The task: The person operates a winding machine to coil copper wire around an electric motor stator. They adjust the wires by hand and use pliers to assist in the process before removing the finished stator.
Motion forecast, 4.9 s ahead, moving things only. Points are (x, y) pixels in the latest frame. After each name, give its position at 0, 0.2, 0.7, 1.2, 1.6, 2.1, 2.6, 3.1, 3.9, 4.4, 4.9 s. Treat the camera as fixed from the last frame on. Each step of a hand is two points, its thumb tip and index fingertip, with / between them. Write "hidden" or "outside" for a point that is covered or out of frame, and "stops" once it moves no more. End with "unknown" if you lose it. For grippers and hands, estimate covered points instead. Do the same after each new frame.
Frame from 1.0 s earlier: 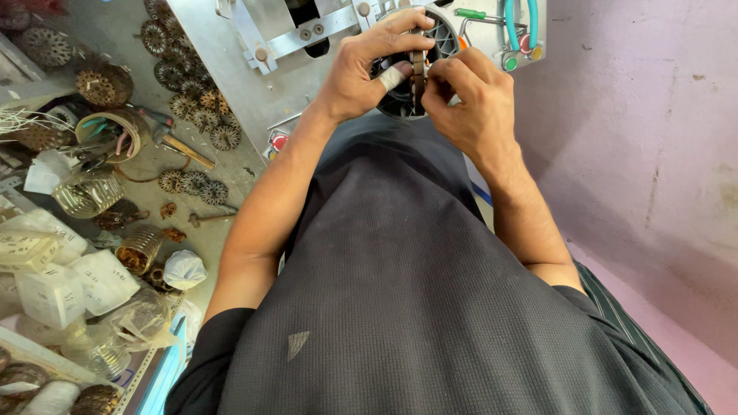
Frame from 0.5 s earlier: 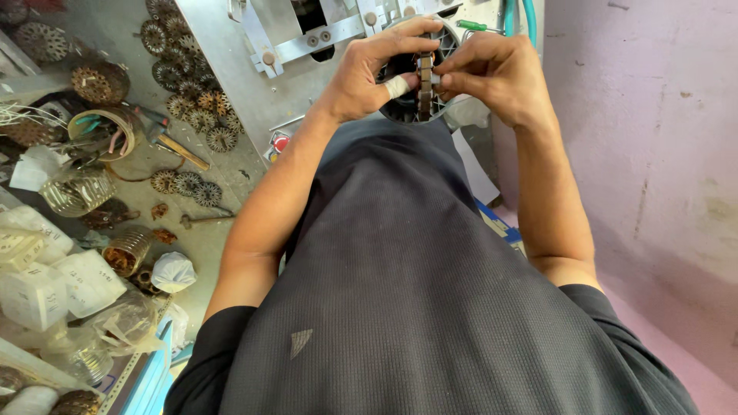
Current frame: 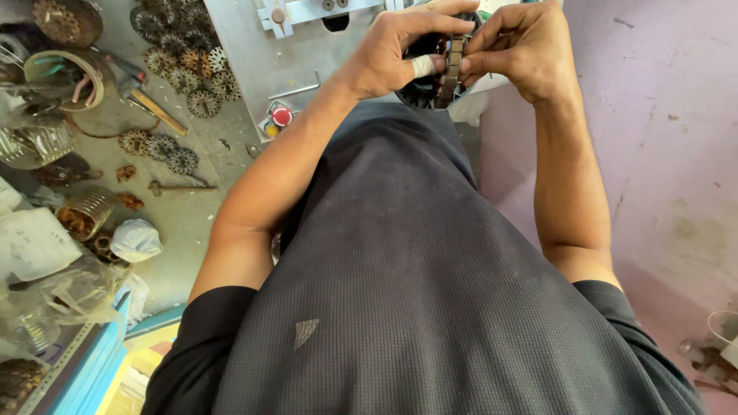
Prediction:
left hand: (441, 64)/(468, 26) (441, 61)/(467, 25) (436, 57)/(467, 22) (427, 64)/(462, 13) (417, 72)/(428, 25) (403, 57)/(402, 30) (381, 78)/(369, 59) (294, 210)/(315, 149) (362, 393)/(397, 348) (349, 386)/(369, 344) (341, 411)/(360, 358)
right hand: (463, 58)/(474, 46) (466, 56)/(476, 44) (465, 60)/(468, 45) (465, 55)/(467, 45) (482, 73)/(485, 63) (436, 377)/(437, 379) outside (350, 249)/(299, 215) (374, 134)/(385, 122) (362, 130)/(381, 137) (358, 193)/(369, 177)

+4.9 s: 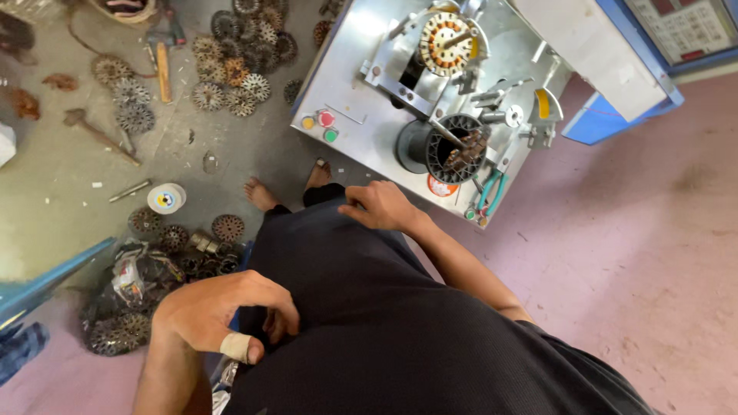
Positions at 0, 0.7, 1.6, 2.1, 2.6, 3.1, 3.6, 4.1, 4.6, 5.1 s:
left hand: (258, 362)/(284, 336) (338, 274)/(335, 269) (247, 192)/(241, 195) (355, 197)/(353, 189) (298, 180)/(285, 182) (41, 152)/(95, 99) outside outside outside/(69, 51) (74, 46)/(134, 47)
right hand: (342, 211)/(357, 205) (394, 213)/(398, 221) (385, 203)/(390, 209) (319, 185)/(327, 183) (306, 158)/(315, 124) (97, 179)/(47, 126) (93, 148)/(96, 122) (73, 128)/(80, 99) (177, 91)/(208, 75) (224, 108)/(251, 86)

